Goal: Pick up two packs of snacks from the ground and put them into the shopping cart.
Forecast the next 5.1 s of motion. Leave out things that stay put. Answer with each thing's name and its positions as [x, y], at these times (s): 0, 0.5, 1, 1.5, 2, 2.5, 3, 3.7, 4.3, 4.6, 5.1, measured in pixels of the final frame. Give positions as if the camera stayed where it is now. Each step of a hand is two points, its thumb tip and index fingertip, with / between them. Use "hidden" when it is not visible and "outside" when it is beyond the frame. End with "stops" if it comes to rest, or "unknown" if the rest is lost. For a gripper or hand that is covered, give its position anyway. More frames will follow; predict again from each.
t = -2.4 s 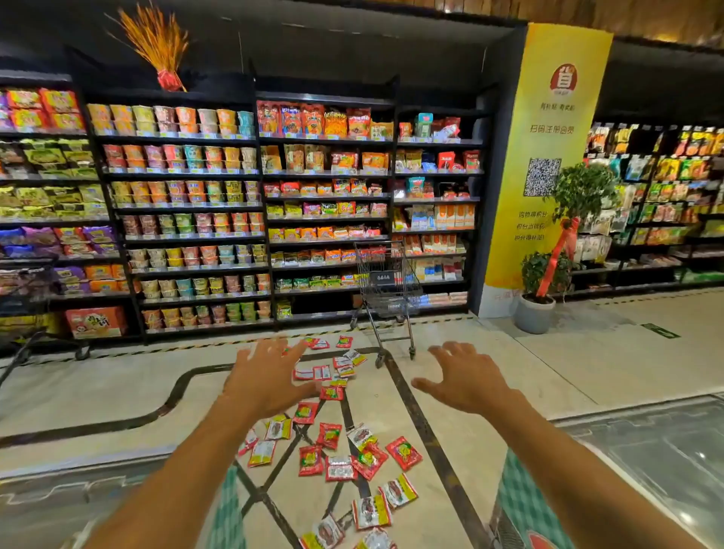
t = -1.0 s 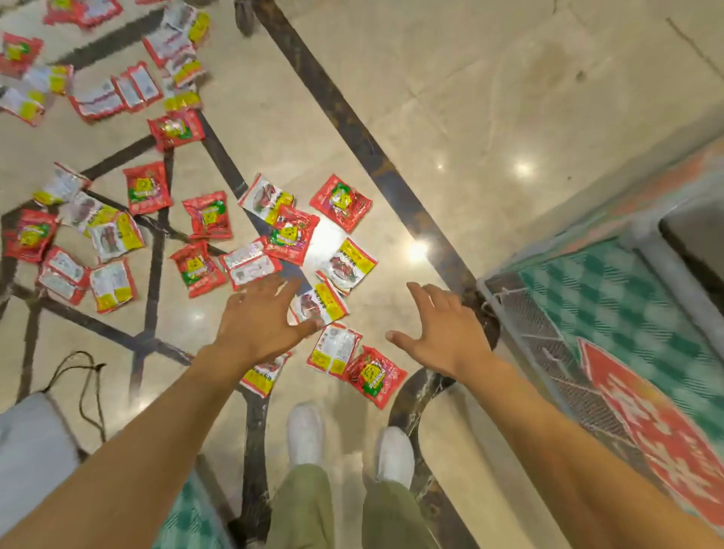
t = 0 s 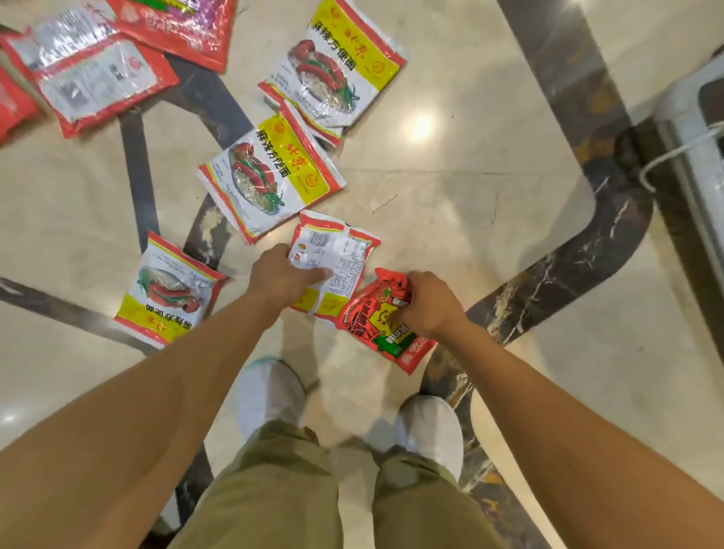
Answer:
white and yellow noodle pack: [330, 266] [251, 275] hidden hidden hidden hidden hidden hidden hidden hidden hidden
red snack pack: [387, 320] [429, 345] hidden hidden hidden hidden hidden hidden hidden hidden hidden
left hand: [336, 273]/[313, 264] [253, 290]/[238, 239] unknown
right hand: [392, 320]/[398, 298] [443, 343]/[457, 301] unknown

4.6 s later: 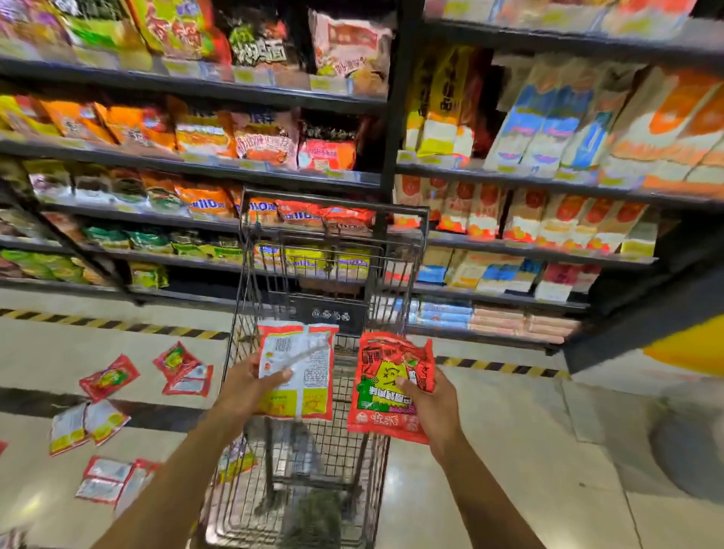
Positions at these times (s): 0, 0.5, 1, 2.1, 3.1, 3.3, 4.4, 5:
white and yellow noodle pack: [295, 370] [295, 337] [292, 362] stops
red snack pack: [391, 386] [358, 352] [358, 383] [346, 394] stops
left hand: [292, 373]/[288, 358] [293, 338]/[291, 336] [293, 359]/[278, 357] [267, 396]/[248, 356] unknown
right hand: [397, 383]/[406, 369] [360, 347]/[367, 343] [357, 372]/[370, 373] [313, 395]/[323, 349] unknown

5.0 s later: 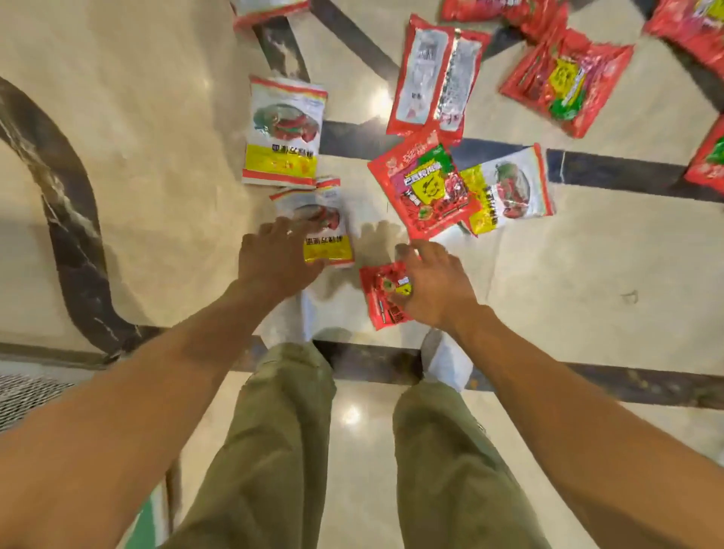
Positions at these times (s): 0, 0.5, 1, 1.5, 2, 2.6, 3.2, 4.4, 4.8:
white and yellow noodle pack: [316, 223] [319, 223] [321, 237] [413, 97] hidden hidden hidden outside outside
red snack pack: [388, 294] [405, 293] [410, 284] outside hidden hidden hidden outside outside
left hand: [327, 259]/[306, 224] [316, 236]/[296, 229] [314, 241]/[312, 223] [414, 143]/outside unknown
right hand: [393, 297]/[401, 251] [406, 289]/[400, 265] [422, 283]/[430, 264] outside unknown

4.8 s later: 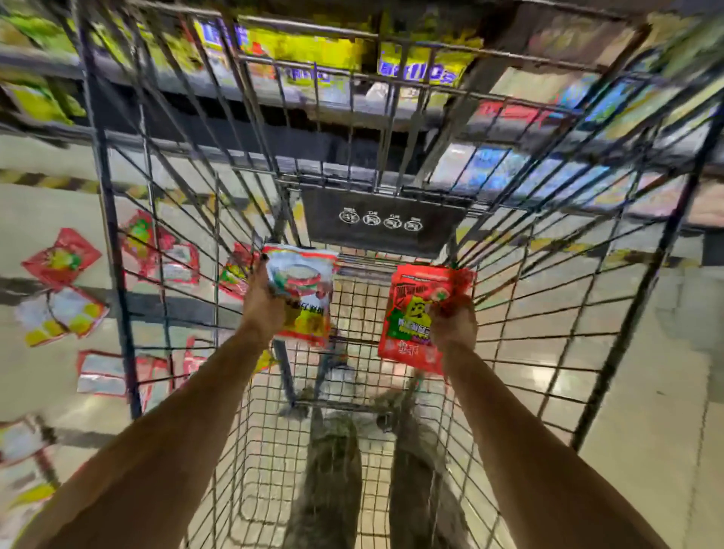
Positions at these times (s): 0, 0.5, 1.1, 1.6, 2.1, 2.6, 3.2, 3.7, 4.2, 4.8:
left hand: [288, 299]/[276, 280] [294, 333]/[275, 280] outside unknown
right hand: [430, 306]/[443, 303] [419, 330]/[457, 290] outside unknown

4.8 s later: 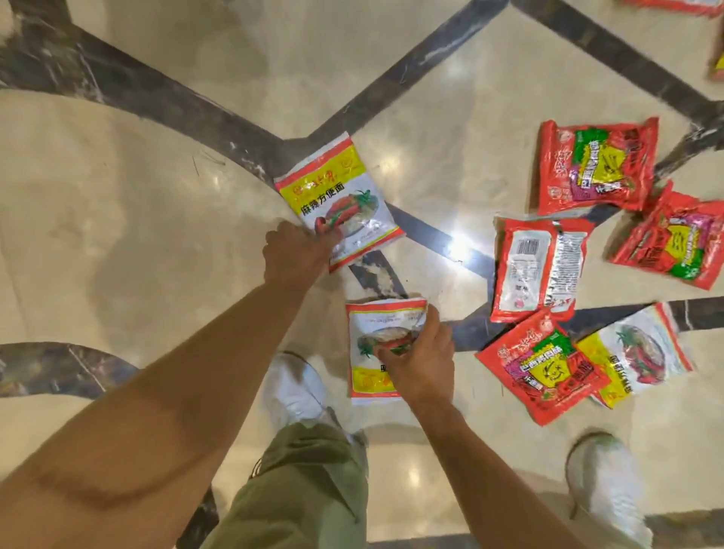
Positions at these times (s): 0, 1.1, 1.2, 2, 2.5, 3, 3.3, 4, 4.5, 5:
white and yellow noodle pack: [339, 201] [378, 196] [542, 167] hidden hidden hidden hidden hidden hidden outside
white and yellow noodle pack: [386, 349] [614, 356] outside hidden hidden hidden hidden hidden hidden outside
left hand: [345, 222]/[303, 238] [389, 225]/[368, 168] [596, 199]/[564, 79] unknown
right hand: [376, 350]/[423, 309] [605, 353]/[626, 297] outside unknown

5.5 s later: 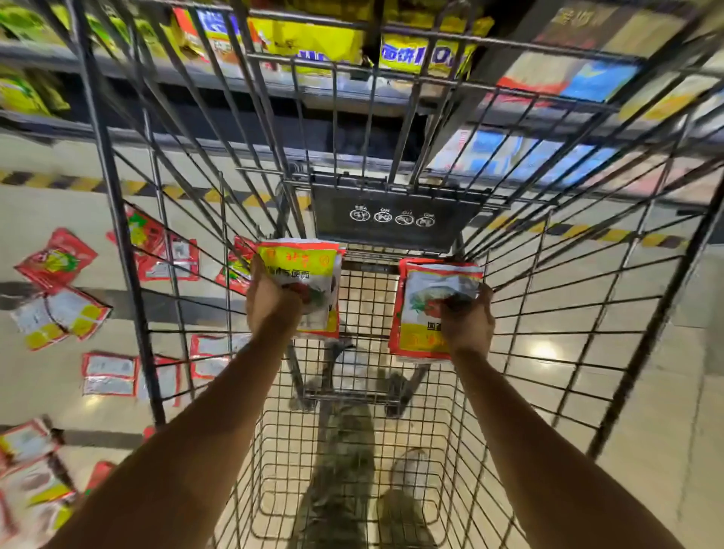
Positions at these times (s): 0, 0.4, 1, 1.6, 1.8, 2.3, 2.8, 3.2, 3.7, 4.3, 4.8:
white and yellow noodle pack: [438, 309] [429, 331] [429, 331] [429, 331] [429, 331] hidden hidden hidden hidden hidden hidden
left hand: [292, 302]/[266, 263] [313, 306]/[286, 270] unknown
right hand: [445, 302]/[465, 291] [453, 327]/[476, 290] unknown

